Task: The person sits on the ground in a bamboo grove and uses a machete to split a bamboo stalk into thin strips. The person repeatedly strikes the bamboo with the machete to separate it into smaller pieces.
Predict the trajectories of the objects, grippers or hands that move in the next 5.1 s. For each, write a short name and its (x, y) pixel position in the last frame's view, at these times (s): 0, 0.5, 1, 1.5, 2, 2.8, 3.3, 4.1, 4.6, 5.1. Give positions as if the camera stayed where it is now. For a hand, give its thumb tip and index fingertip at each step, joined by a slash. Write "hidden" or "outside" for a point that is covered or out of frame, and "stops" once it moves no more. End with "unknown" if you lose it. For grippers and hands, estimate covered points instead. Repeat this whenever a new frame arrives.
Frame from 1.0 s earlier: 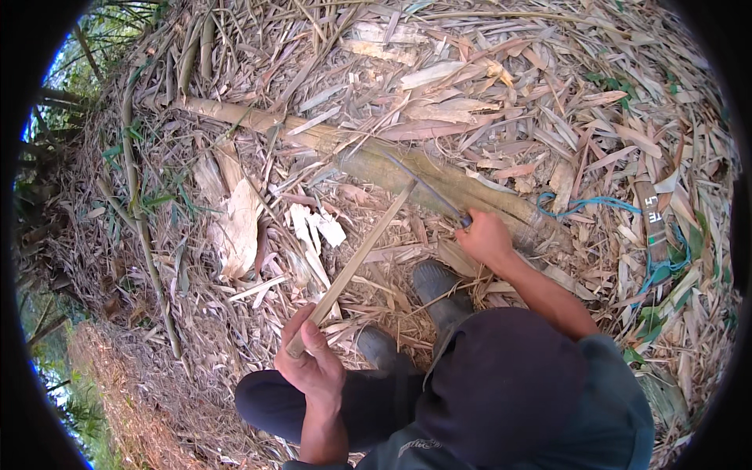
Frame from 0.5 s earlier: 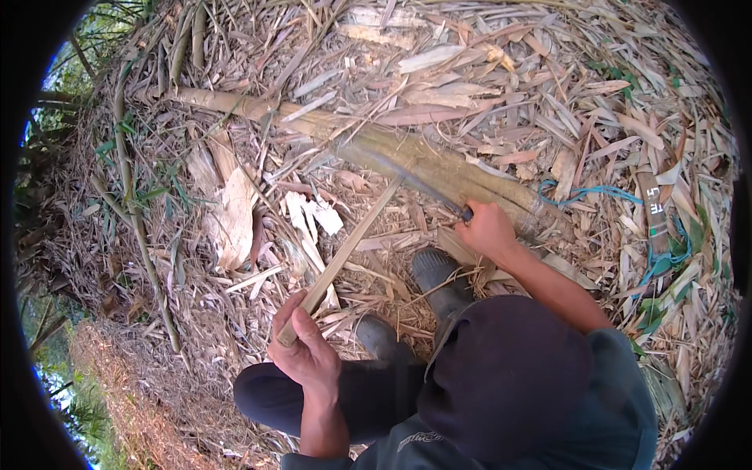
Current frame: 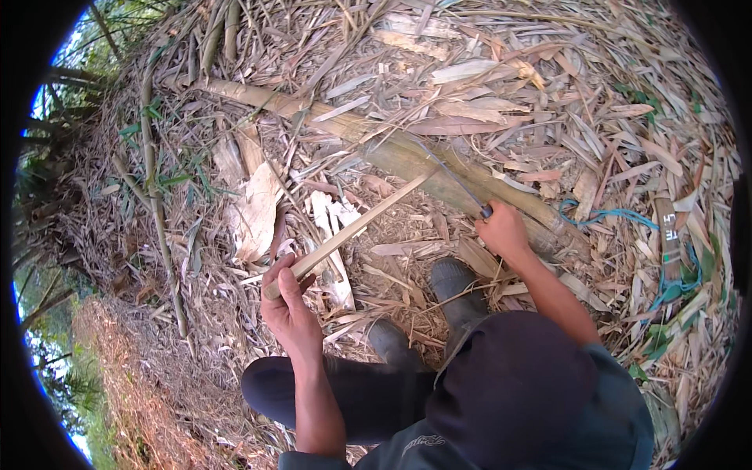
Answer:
thin split bamboo strip: (349, 231) (327, 231) (295, 311) (263, 326) (271, 319) (236, 267) (210, 251) (199, 248) (192, 282) (210, 286)
machete with steel blade: (458, 183) (454, 178) (432, 201) (421, 216) (421, 220) (230, 451) stops
left hand: (282, 273)/(295, 263) (244, 270)/(262, 259) (181, 247)/(191, 231) (153, 266)/(161, 243) (156, 265)/(157, 239) (157, 269)/(169, 241) (158, 273)/(160, 254) (156, 284)/(154, 275) (154, 294)/(154, 277) (163, 279)/(165, 265)
right hand: (479, 222)/(489, 217) (479, 221)/(488, 212) (485, 229)/(490, 196) (484, 230)/(491, 187) (485, 228)/(489, 188) (302, 279)/(326, 269) (277, 236)/(328, 225) (277, 206)/(314, 191) (263, 274)/(292, 278) (256, 295)/(276, 309)

